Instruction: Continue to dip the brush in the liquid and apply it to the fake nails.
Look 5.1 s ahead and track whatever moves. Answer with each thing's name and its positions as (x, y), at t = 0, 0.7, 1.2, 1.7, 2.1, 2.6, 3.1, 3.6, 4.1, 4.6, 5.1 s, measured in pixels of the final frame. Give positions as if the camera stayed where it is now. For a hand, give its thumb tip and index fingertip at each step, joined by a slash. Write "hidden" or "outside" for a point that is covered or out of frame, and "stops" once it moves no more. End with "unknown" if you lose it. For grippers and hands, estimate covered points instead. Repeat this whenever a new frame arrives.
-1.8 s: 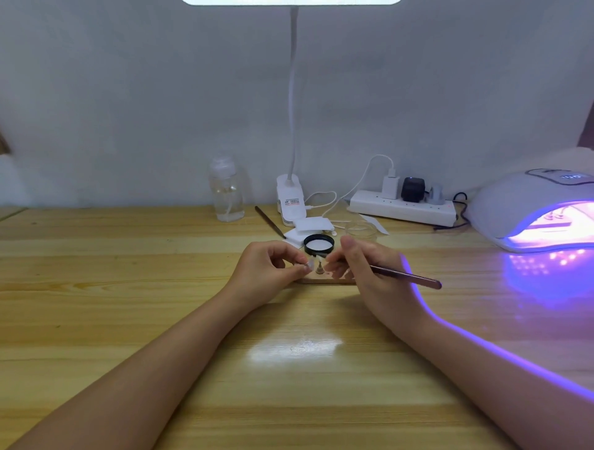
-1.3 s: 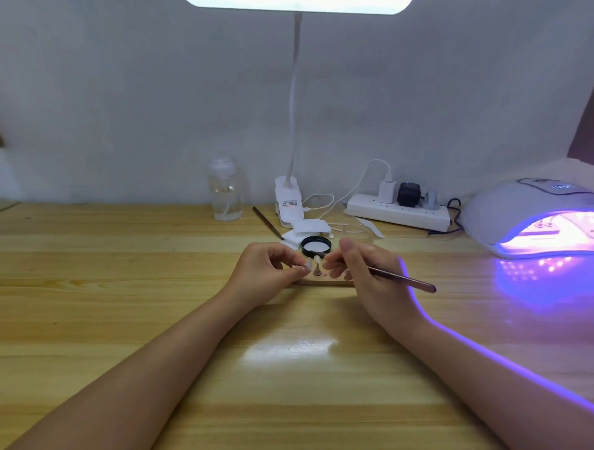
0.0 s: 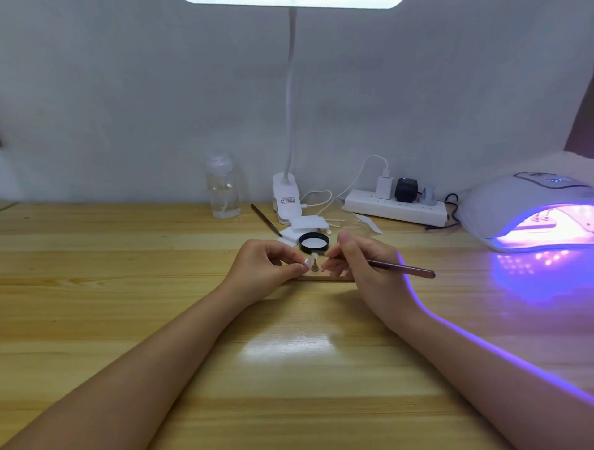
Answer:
left hand: (310, 266)/(307, 263) (312, 268)/(308, 266) (310, 268)/(307, 266) (312, 269)/(307, 267) (312, 269)/(307, 266) (311, 268)/(307, 266) (307, 261)/(302, 259) (309, 264)/(311, 254) stops
right hand: (339, 231)/(325, 257) (346, 231)/(328, 271) (342, 230)/(324, 269) (344, 229)/(326, 261) (341, 233)/(324, 274) (345, 229)/(325, 261) (342, 230)/(325, 268) (338, 235)/(319, 266) (338, 234)/(321, 262) (340, 235)/(322, 261) (338, 237)/(322, 266)

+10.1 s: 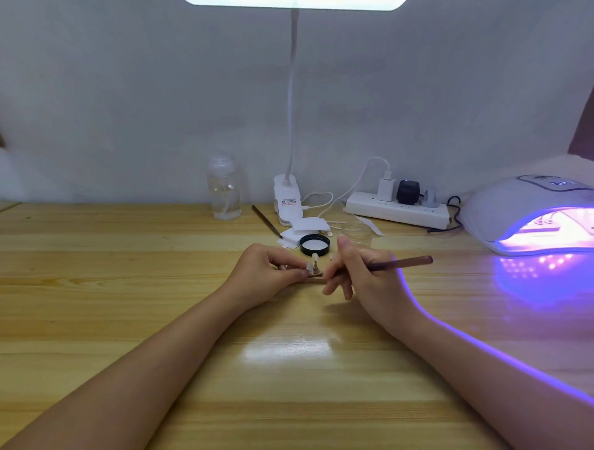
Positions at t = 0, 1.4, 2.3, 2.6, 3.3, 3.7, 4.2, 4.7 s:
nail brush with rose-brown handle: (373, 267) (372, 269) (380, 266) (376, 268) (378, 265) (372, 266) (391, 263) (395, 257)
fake nail on small metal stand: (309, 268) (307, 266) (306, 269) (305, 272) (304, 268) (304, 268) (304, 264) (294, 254)
left hand: (307, 272)/(315, 263) (308, 270)/(315, 256) (312, 271)/(311, 267) (313, 272)/(308, 270) (308, 270)/(305, 268) (308, 272)/(305, 270) (308, 265)/(307, 264) (303, 256)/(303, 254)
right hand: (338, 236)/(322, 271) (335, 238)/(323, 273) (343, 233)/(327, 277) (338, 235)/(323, 272) (344, 232)/(327, 270) (340, 232)/(321, 267) (357, 225)/(332, 264) (373, 219)/(349, 245)

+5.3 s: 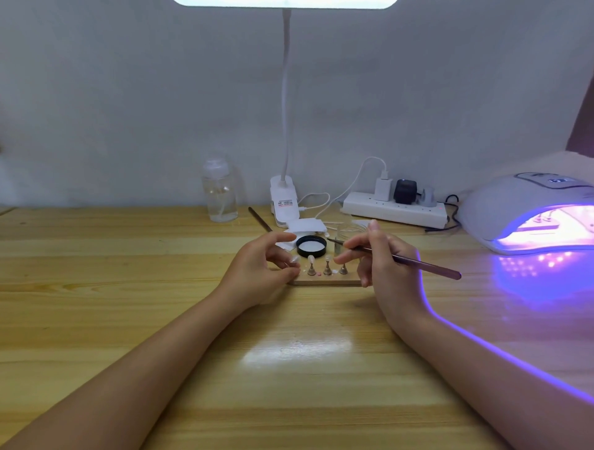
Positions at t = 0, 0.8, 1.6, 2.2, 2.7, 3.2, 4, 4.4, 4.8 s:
nail brush with rose-brown handle: (394, 257) (393, 196) (412, 199) (392, 252) (384, 265) (385, 261) (383, 259) (384, 255) (386, 253)
fake nail on small metal stand: (311, 266) (311, 263) (303, 247) (306, 248) (310, 252) (313, 255) stops
left hand: (299, 269)/(298, 232) (320, 269)/(314, 265) (309, 253)/(309, 249) (307, 253)/(312, 242) (309, 255)/(315, 244) (311, 258)/(317, 250) stops
right hand: (371, 219)/(347, 246) (364, 180)/(379, 209) (392, 176)/(393, 206) (363, 214)/(341, 237) (348, 227)/(331, 253) (353, 225)/(331, 252) (351, 223)/(330, 249) (355, 220)/(331, 253) (357, 217)/(332, 253)

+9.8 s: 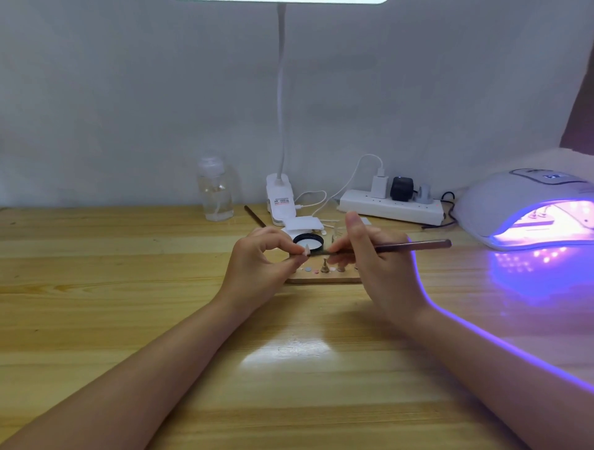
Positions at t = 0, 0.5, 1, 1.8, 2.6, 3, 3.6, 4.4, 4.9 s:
left hand: (308, 254)/(307, 251) (308, 254)/(307, 252) (310, 256)/(305, 254) (310, 255)/(308, 254) (310, 255)/(307, 251) (307, 254)/(305, 250) (305, 250)/(303, 246) (301, 245)/(306, 226) (303, 249)/(306, 230)

